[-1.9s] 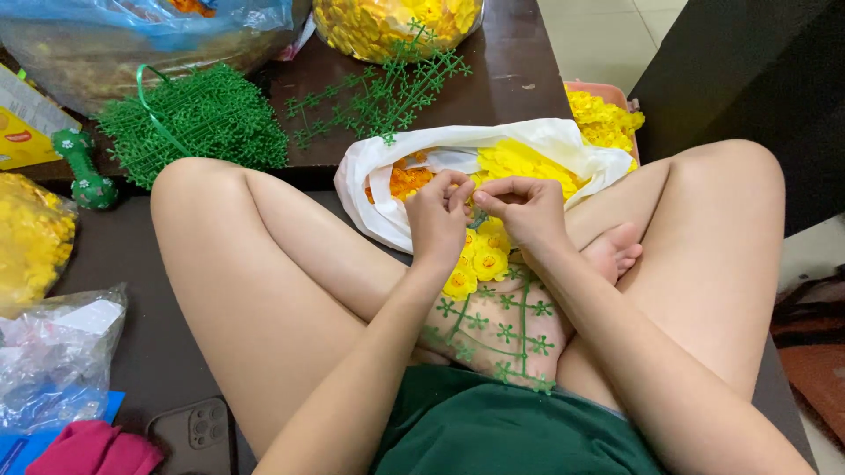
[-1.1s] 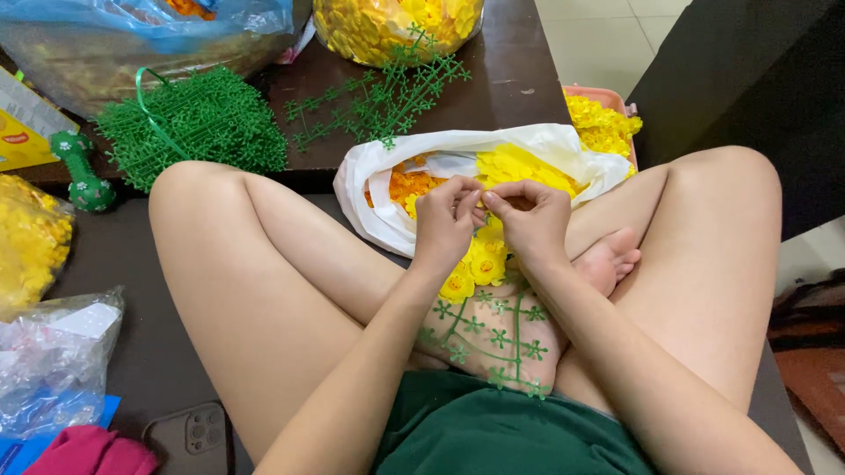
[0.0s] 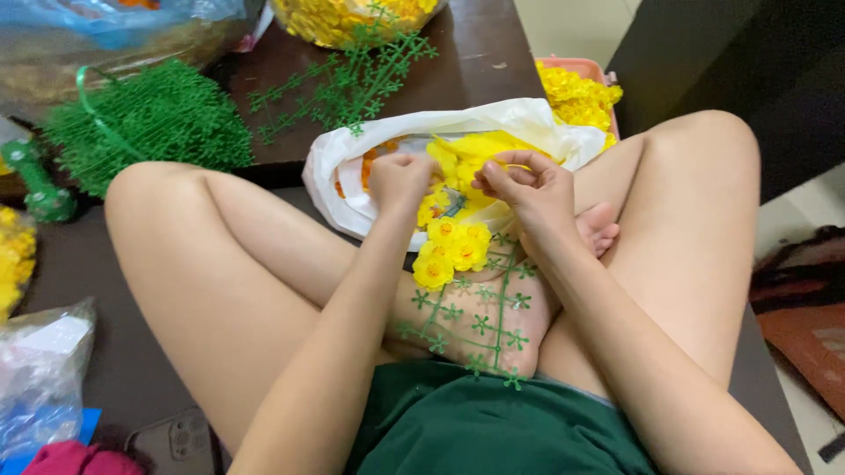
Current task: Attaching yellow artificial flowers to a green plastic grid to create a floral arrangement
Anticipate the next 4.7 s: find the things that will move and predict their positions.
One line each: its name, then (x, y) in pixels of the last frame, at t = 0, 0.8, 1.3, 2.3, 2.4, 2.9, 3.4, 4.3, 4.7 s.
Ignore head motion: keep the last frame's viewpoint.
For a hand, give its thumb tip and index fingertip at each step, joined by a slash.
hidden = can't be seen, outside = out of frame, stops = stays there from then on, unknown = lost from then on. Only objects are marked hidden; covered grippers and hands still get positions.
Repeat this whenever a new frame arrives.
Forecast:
yellow artificial flower: (481, 177) (444, 194) (448, 192) (466, 183) (466, 182) (468, 179) (474, 154) stops
left hand: (427, 166)/(430, 165) (443, 181)/(440, 175) (445, 186)/(449, 179) (443, 200)/(437, 176) (435, 209)/(433, 193) (433, 201)/(434, 189) (434, 169)/(434, 168) (443, 160)/(420, 156) (445, 170)/(448, 162)
right hand: (483, 165)/(495, 156) (448, 197)/(456, 185) (449, 196)/(456, 184) (461, 174)/(467, 167) (461, 173)/(467, 167) (462, 170)/(468, 164) (467, 149)/(475, 142) (453, 161)/(471, 146) (455, 162)/(471, 151)

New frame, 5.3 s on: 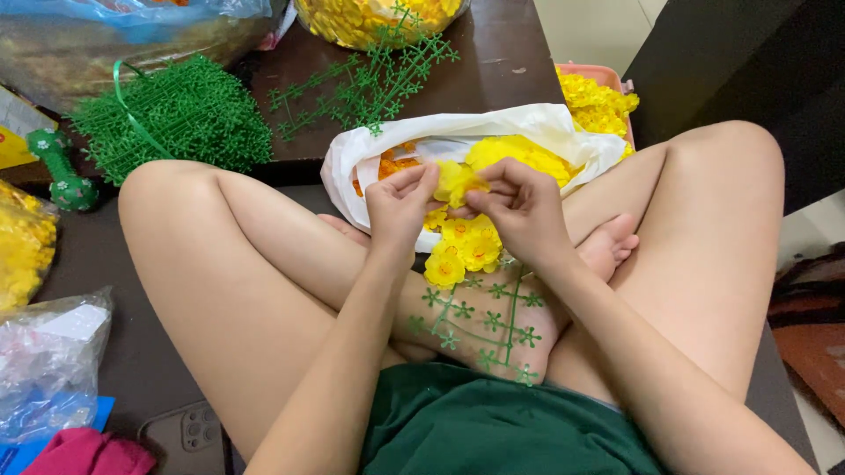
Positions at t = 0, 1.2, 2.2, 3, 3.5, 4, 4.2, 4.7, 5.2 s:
green plastic grid with yellow flowers: (478, 300) (478, 300) (462, 184) (483, 183) (493, 187) (468, 171) (507, 258) (485, 361) (485, 361)
yellow artificial flower: (458, 183) (484, 173) (470, 202) (462, 202) (471, 197) (457, 174) (491, 247) (483, 348) (483, 348)
left hand: (437, 165)/(435, 165) (463, 248)/(421, 265) (442, 189)/(435, 186) (459, 206)/(457, 181) (466, 208)/(466, 184) (448, 192)/(449, 165) (478, 258)/(475, 257) (399, 181)/(398, 179) (390, 180)/(391, 180)
right hand: (463, 196)/(469, 179) (480, 177)/(484, 170) (466, 216)/(477, 197) (469, 212)/(481, 204) (476, 207)/(491, 199) (529, 146)/(552, 142) (567, 143)/(580, 131) (444, 177)/(438, 174) (414, 178)/(416, 177)

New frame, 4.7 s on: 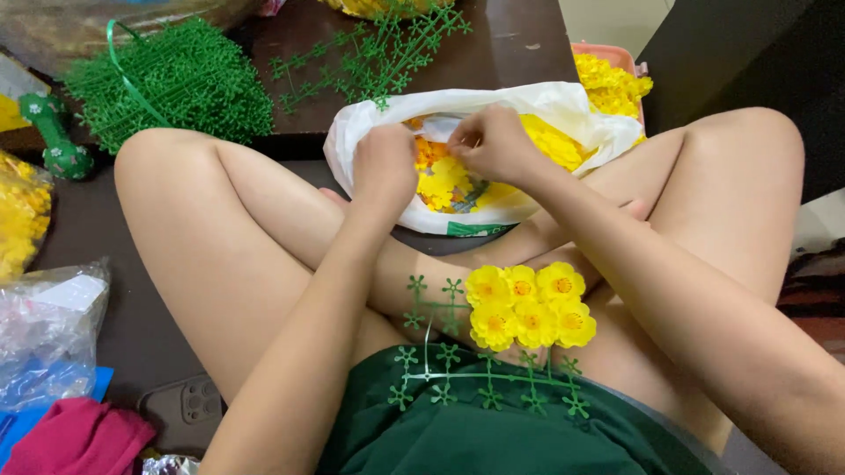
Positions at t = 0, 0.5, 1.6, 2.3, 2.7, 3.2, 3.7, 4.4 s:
left hand: (410, 155)/(408, 153) (400, 154)/(401, 154) (450, 148)/(446, 145) (472, 160)/(470, 154) (477, 167)/(484, 161) (442, 163)/(447, 152) (458, 137)/(458, 134) (488, 163)/(500, 155)
right hand: (457, 152)/(450, 149) (424, 153)/(426, 152) (490, 171)/(495, 158) (478, 180)/(488, 168) (480, 179)/(488, 167) (491, 163)/(504, 155) (499, 154)/(518, 139) (504, 162)/(522, 139)

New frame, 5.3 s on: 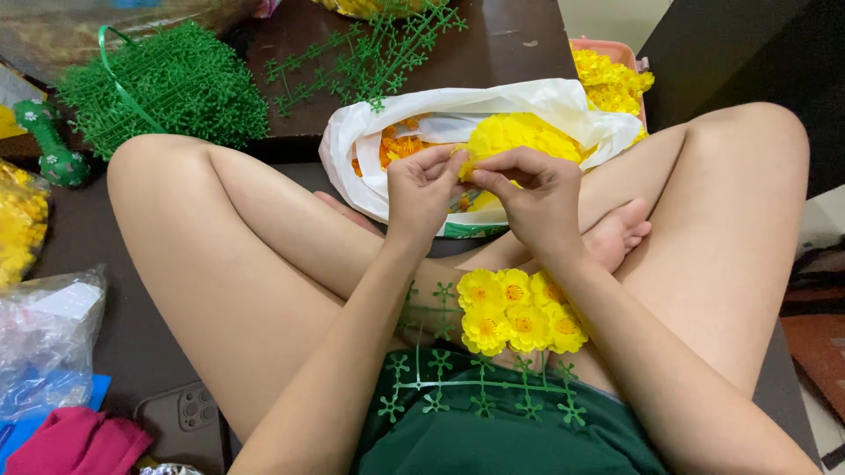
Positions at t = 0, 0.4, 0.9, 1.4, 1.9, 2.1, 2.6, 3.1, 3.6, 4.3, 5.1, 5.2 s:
green plastic grid with yellow flowers: (486, 344) (486, 344) (486, 344) (486, 344) (486, 344) (486, 344) (486, 344) (486, 344) (476, 316) (467, 278) stops
yellow artificial flower: (485, 330) (485, 330) (485, 330) (485, 330) (485, 330) (485, 330) (485, 330) (485, 330) (511, 307) hidden hidden hidden
yellow artificial flower: (467, 164) (477, 165) (482, 157) (517, 149) (486, 148) (481, 161) (485, 164) (502, 154) (509, 141) (457, 215) stops
left hand: (469, 148)/(472, 142) (476, 156)/(475, 148) (467, 158)/(472, 145) (488, 132)/(469, 144) (473, 143)/(467, 138) (475, 142)/(473, 140) (480, 149)/(479, 145) (482, 200)/(473, 200) (457, 259)/(450, 242) (443, 199)/(447, 188) (449, 201)/(458, 192) (449, 201)/(461, 193)
right hand: (472, 172)/(476, 162) (479, 169)/(483, 165) (473, 168)/(496, 138) (517, 148)/(520, 131) (492, 164)/(506, 146) (480, 173)/(490, 155) (485, 167)/(492, 155) (495, 159)/(507, 149) (502, 155)/(516, 134) (456, 220)/(461, 212) stops

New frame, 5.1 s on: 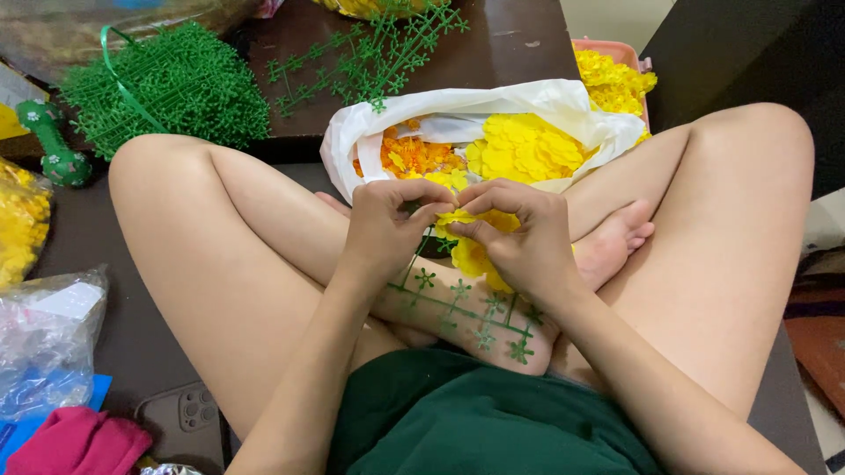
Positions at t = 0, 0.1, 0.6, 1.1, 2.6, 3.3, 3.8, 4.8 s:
green plastic grid with yellow flowers: (462, 277) (462, 276) (467, 275) (488, 274) (492, 282) (483, 233) (500, 230) (508, 235)
yellow artificial flower: (457, 219) (458, 220) (459, 216) (469, 206) (474, 216) (466, 205) (460, 218) (476, 211)
left hand: (446, 202)/(456, 193) (446, 202)/(458, 194) (446, 202)/(456, 198) (453, 188)/(468, 185) (447, 218)/(463, 207) (434, 192)/(436, 188) (454, 184)/(460, 173) (465, 192)/(474, 193)
right hand: (451, 221)/(457, 218) (455, 219)/(460, 217) (454, 218)/(463, 216) (470, 200)/(480, 209) (474, 214)/(481, 211) (458, 221)/(457, 202) (473, 219)/(468, 220) (487, 197)/(484, 209)

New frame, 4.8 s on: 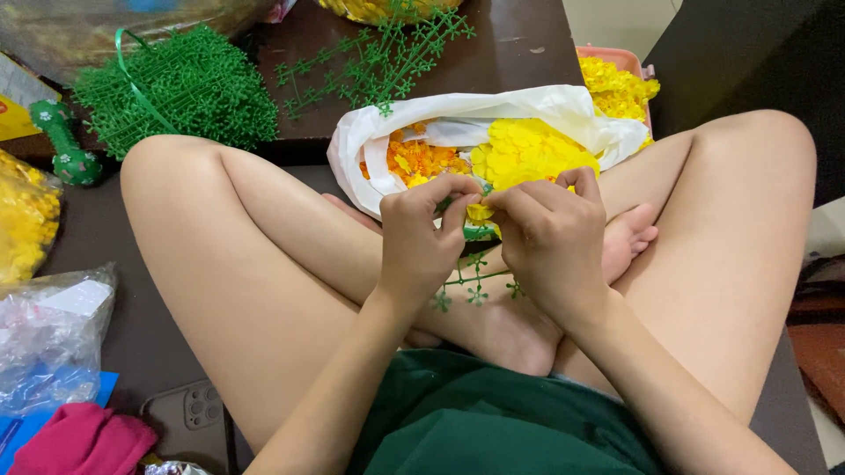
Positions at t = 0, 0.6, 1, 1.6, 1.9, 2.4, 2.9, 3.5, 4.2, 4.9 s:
green plastic grid with yellow flowers: (512, 235) (522, 239) (522, 239) (505, 267) (497, 324) stops
yellow artificial flower: (481, 211) (485, 209) (486, 209) (464, 231) (433, 302) stops
small yellow petal piece: hidden hidden hidden hidden hidden hidden (417, 147) (458, 161) (479, 167) (529, 161)
left hand: (471, 191)/(480, 192) (470, 193)/(483, 189) (470, 197)/(483, 193) (450, 230)/(456, 224) (394, 184)/(403, 184) (399, 150)/(396, 161) (410, 151)/(417, 128) (459, 158)/(449, 152) (472, 168)/(481, 161) (496, 136)/(519, 120)
right hand: (493, 196)/(490, 208) (496, 197)/(496, 208) (499, 196)/(498, 209) (461, 237)/(482, 192) (462, 263)/(460, 264) (420, 173)/(426, 176) (464, 160)/(456, 133) (479, 180)/(481, 163) (478, 178)/(487, 167) (524, 158)/(543, 125)

